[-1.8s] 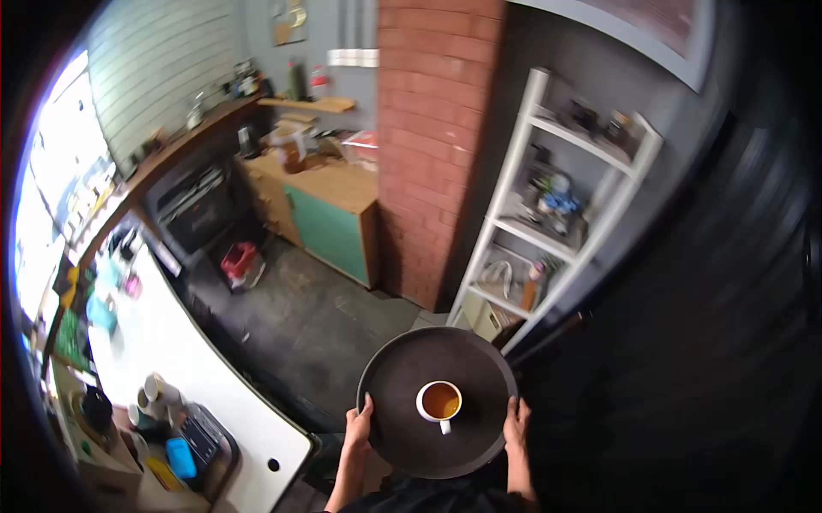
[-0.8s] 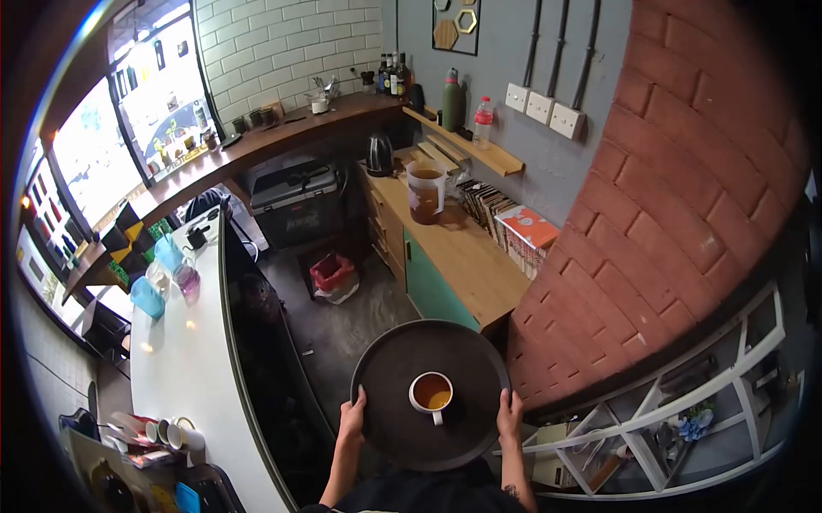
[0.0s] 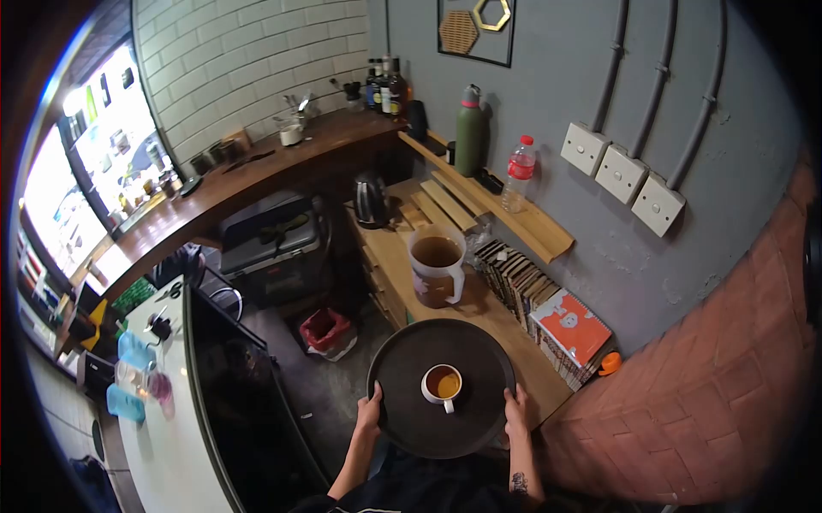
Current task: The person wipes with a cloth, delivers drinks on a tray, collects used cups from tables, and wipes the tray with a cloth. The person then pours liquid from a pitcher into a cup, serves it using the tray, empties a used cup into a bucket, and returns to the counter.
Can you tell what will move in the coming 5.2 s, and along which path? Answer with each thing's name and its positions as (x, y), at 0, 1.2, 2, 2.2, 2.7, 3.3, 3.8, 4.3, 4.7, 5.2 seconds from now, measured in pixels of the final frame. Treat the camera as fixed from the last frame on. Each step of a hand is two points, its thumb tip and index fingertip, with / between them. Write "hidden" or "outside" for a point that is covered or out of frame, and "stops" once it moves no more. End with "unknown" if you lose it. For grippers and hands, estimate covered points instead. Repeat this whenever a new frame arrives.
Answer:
round dark serving tray: (441, 389) (491, 369) (486, 365) (486, 365) (486, 365) hidden hidden hidden hidden hidden
white mug of tea: (442, 383) (490, 368) (490, 362) (457, 360) (251, 459) (208, 505) (191, 491) outside outside outside
left hand: (378, 385)/(390, 393) (449, 345)/(434, 357) (421, 378)/(420, 381) (373, 385)/(375, 385) (247, 479)/(222, 463) (198, 502)/(179, 506) (175, 482)/(164, 494) (195, 512)/outside outside outside
right hand: (508, 389)/(513, 384) (497, 373)/(491, 380) (484, 371)/(482, 374) (448, 374)/(448, 376) (256, 469)/(259, 474) (193, 503)/(205, 501) (171, 479)/(182, 478) (180, 506)/(193, 505) outside outside

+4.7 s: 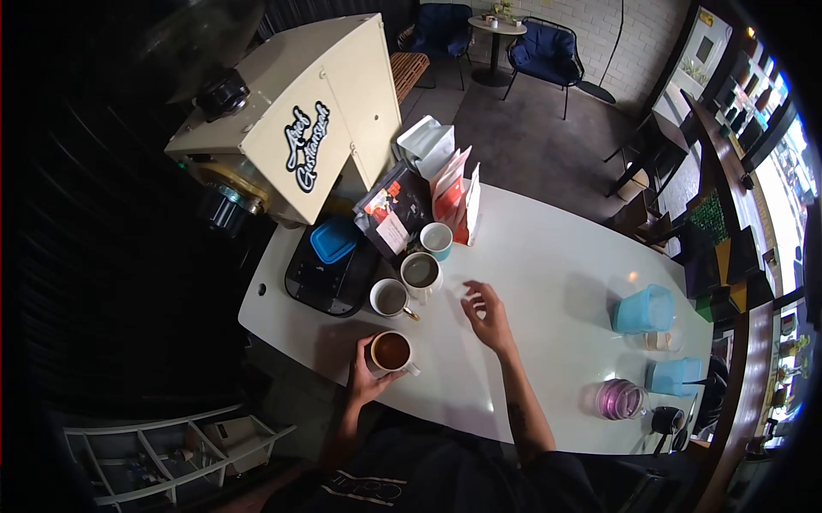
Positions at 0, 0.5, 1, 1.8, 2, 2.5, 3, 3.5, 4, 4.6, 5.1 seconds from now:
white mug of tea: (389, 353) (372, 333) (368, 329) (375, 317) (379, 311) (379, 313) (385, 317) stops
small teal cup with white interior: (437, 240) (436, 238) (450, 248) (518, 312) (521, 323) (528, 350) (531, 360) (577, 366) (602, 388) (613, 384) (628, 386)
glass pitcher of purple liquid: (619, 399) (619, 399) (619, 399) (619, 399) (619, 399) (619, 399) (619, 399) (619, 399) (624, 402) (634, 400) (645, 400)
left hand: (406, 373)/(378, 338) (377, 353)/(353, 315) (371, 350)/(353, 308) (381, 344)/(365, 301) (384, 338)/(365, 296) (388, 341)/(383, 309) (532, 383)/(534, 337) (582, 380)/(581, 351) (601, 399)/(606, 374) (609, 398)/(619, 368) (645, 348)/(645, 305)
right hand: (463, 300)/(466, 287) (441, 259)/(432, 231) (450, 266)/(455, 260) (513, 330)/(520, 324) (518, 341)/(525, 336) (520, 370)/(530, 364) (578, 420)/(588, 412) (645, 438)/(649, 434) (647, 417)/(651, 412) (639, 418)/(637, 422) (668, 422)/(667, 422)

